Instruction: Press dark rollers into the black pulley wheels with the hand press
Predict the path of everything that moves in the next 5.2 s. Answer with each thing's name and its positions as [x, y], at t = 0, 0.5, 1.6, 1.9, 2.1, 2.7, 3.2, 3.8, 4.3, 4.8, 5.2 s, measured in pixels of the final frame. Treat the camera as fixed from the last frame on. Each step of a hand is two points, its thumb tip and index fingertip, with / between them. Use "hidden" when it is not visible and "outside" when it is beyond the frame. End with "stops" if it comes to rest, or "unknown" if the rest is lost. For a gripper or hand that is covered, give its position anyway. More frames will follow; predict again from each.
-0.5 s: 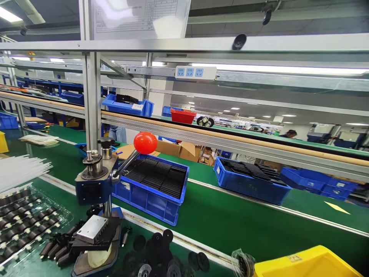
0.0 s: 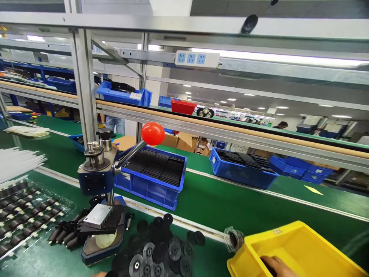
dark roller with black disc: hidden outside outside outside outside outside outside outside [100, 262] [99, 268] outside
black pulley wheel: hidden hidden [166, 271] outside outside outside outside outside outside outside outside

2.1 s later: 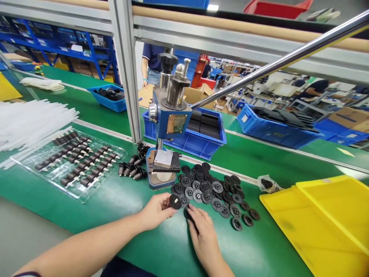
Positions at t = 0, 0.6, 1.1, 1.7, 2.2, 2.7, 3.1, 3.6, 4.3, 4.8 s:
dark roller with black disc: [175, 202] [176, 204] [176, 203] [174, 201] [170, 192] [171, 195] [173, 205] stops
black pulley wheel: [188, 213] [187, 213] [191, 215] [188, 214] [179, 213] [179, 213] [179, 205] [177, 208] stops
left hand: [179, 210]/[176, 206] [180, 213]/[176, 209] [179, 211]/[176, 208] [178, 212]/[175, 205] [176, 202]/[173, 198] [176, 203]/[175, 200] [175, 210]/[181, 204] [175, 211]/[182, 204] [176, 211]/[182, 207] [177, 210]/[180, 209]
right hand: [191, 222]/[187, 210] [190, 219]/[188, 210] [188, 217]/[190, 207] [183, 215]/[190, 208] [172, 218]/[180, 207] [176, 217]/[182, 208] [177, 211]/[182, 196] [175, 213]/[180, 200] stops

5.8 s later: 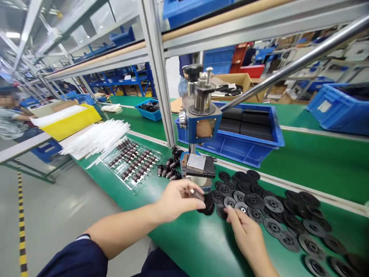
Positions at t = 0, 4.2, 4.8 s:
press lever with red knob: [294, 65] hidden [251, 165]
left hand: [207, 206]/[202, 194] [204, 159]/[203, 154] [204, 159]/[200, 156]

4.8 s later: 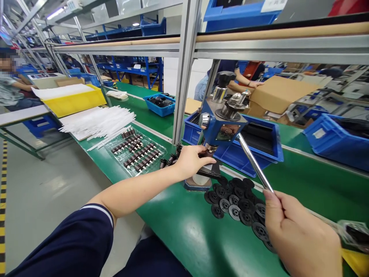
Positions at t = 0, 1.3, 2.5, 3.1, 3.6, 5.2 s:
press lever with red knob: [259, 172] outside stops
dark roller with black disc: hidden [203, 209] [201, 221] [200, 225] [199, 221] [167, 161]
black pulley wheel: hidden [206, 210] [205, 223] [203, 227] [202, 223] [170, 163]
left hand: [216, 159]/[212, 157] [202, 203]/[205, 209] [202, 213]/[204, 221] [199, 214]/[203, 220] [198, 212]/[201, 222] [171, 164]/[171, 161]
right hand: [270, 195]/[274, 197] [275, 220]/[292, 188] [219, 237]/[217, 228] [218, 237]/[214, 234] [218, 237]/[215, 233] [218, 223]/[218, 215]

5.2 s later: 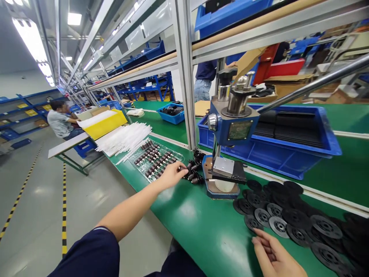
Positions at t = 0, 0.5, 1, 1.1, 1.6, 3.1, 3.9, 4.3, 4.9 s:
dark roller with white shaft: hidden hidden hidden hidden hidden [248, 237] [244, 231] [242, 229] [236, 226]
flat black pulley disc: [254, 223] [254, 223] [254, 223] [254, 223] [254, 223] [260, 233] [242, 225] stops
left hand: [187, 172]/[187, 170] [178, 161]/[178, 158] [159, 155]/[159, 152] [159, 155]/[160, 153] [159, 152]/[159, 154] [257, 251]/[251, 247] [247, 232]/[243, 238] [251, 240]/[248, 238] [251, 244]/[245, 237]

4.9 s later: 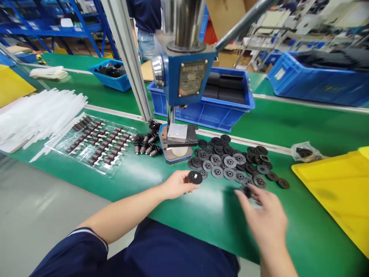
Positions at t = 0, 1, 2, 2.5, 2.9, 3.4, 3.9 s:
dark roller with white shaft: [191, 179] [190, 188] stops
flat black pulley disc: [195, 178] [196, 189] stops
black pulley wheel: [247, 191] [204, 194] [197, 191] stops
left hand: [202, 188]/[198, 184] [201, 195]/[204, 190] [200, 194]/[204, 192] [199, 193]/[203, 193] [201, 192]/[204, 192] [203, 195]/[206, 193] [202, 197]/[204, 196]
right hand: [240, 191]/[249, 186] [202, 200]/[207, 186] [195, 196]/[201, 188] [194, 195]/[200, 187] [194, 194]/[200, 187] [192, 197]/[201, 186] [193, 197]/[201, 188]

